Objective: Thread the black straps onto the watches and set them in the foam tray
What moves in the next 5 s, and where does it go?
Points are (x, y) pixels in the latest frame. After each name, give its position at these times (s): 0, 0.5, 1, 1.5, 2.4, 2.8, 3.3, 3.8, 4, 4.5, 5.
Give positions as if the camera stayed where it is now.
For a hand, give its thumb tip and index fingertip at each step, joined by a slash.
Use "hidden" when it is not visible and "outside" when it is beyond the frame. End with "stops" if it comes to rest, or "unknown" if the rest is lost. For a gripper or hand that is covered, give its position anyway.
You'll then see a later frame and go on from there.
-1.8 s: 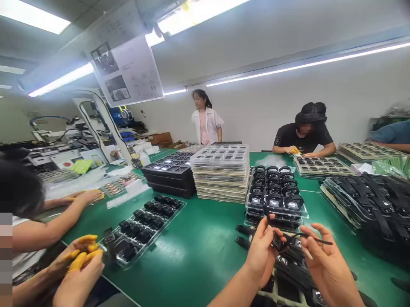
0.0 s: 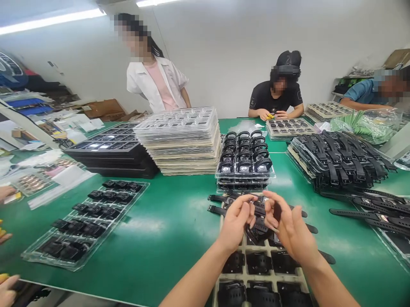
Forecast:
black smartwatch with strap: (259, 223) (262, 225) (261, 226) (257, 227) (264, 247) (268, 243) (269, 243) (265, 216) (266, 217) (266, 217) (254, 212)
left hand: (251, 203)/(258, 200) (257, 210)/(261, 207) (262, 216)/(264, 209) (251, 203)/(258, 204) (268, 218)/(267, 239) (273, 223)/(282, 241) (273, 224)/(282, 241) (259, 219)/(265, 205) (259, 224)/(265, 209) (259, 222)/(268, 212) (251, 207)/(250, 204)
right hand: (291, 203)/(263, 197) (269, 210)/(267, 210) (266, 211)/(268, 210) (261, 213)/(260, 212) (264, 208)/(265, 221) (276, 189)/(274, 198) (277, 189)/(274, 196) (264, 205)/(261, 212) (268, 202)/(264, 209) (270, 201)/(266, 211) (257, 219)/(252, 198)

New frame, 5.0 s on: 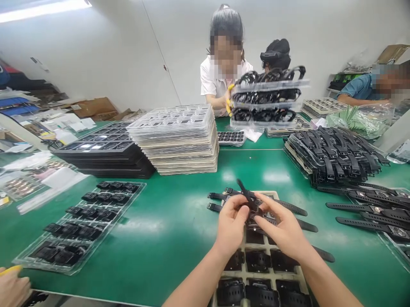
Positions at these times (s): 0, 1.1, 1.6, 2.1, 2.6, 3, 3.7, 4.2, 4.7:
black smartwatch with strap: (253, 209) (260, 216) (263, 220) (257, 221) stops
left hand: (250, 205)/(249, 202) (261, 217)/(261, 204) (259, 220)/(258, 210) (254, 217)/(257, 208) (257, 216)/(253, 203) (255, 214)/(253, 206) (259, 218)/(256, 205) (255, 214)/(253, 205) (256, 217)/(255, 206)
right hand: (257, 217)/(251, 196) (259, 210)/(254, 210) (272, 211)/(263, 210) (261, 213)/(254, 211) (264, 214)/(255, 207) (260, 215)/(252, 209) (264, 212)/(262, 211) (262, 213)/(259, 213) (261, 214)/(253, 205)

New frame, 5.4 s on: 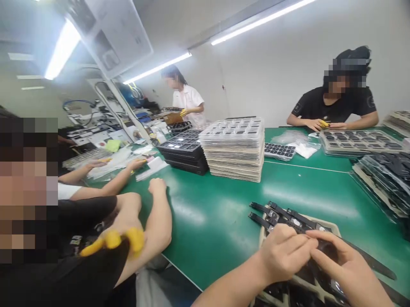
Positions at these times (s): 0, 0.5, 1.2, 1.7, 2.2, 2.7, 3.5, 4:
black smartwatch with strap: (320, 260) (327, 268) (350, 254) (305, 267) (301, 260) (304, 258) stops
black smartwatch with strap: (339, 278) (339, 278) (339, 278) (339, 278) (339, 278) (339, 278) (307, 237) (322, 242)
left hand: (310, 252)/(317, 244) (313, 254)/(304, 258) (307, 280)/(312, 281) outside outside outside (317, 218)/(318, 225) (321, 228)/(323, 234)
right hand: (310, 248)/(306, 235) (314, 249)/(313, 240) (342, 237)/(330, 233) (298, 257)/(291, 258) (302, 262)/(292, 248) (368, 299)/outside (409, 302)/(398, 301) (349, 229)/(325, 222)

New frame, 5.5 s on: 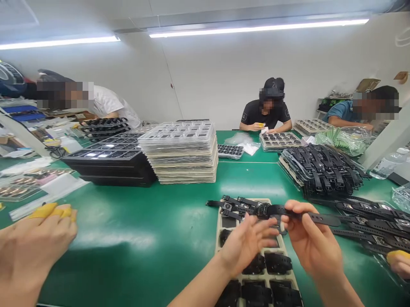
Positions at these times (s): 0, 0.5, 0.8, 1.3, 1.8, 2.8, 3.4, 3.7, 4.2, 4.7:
black smartwatch with strap: (269, 211) (263, 228) (262, 232) (271, 233) (259, 232) (262, 250) (262, 244) (261, 242) stops
left hand: (249, 211)/(269, 218) (259, 221)/(262, 213) (263, 229)/(267, 216) (265, 228)/(266, 222) (251, 213)/(259, 212) (263, 219)/(271, 236) (262, 222)/(273, 233) (262, 220)/(273, 234) (233, 225)/(235, 223) (250, 211)/(243, 224)
right hand: (304, 213)/(297, 211) (265, 215)/(257, 213) (263, 211)/(260, 212) (274, 205)/(273, 207) (265, 212)/(261, 222) (264, 207)/(263, 220) (265, 203)/(259, 206) (264, 204)/(259, 208) (266, 211)/(262, 212) (267, 206)/(262, 209)

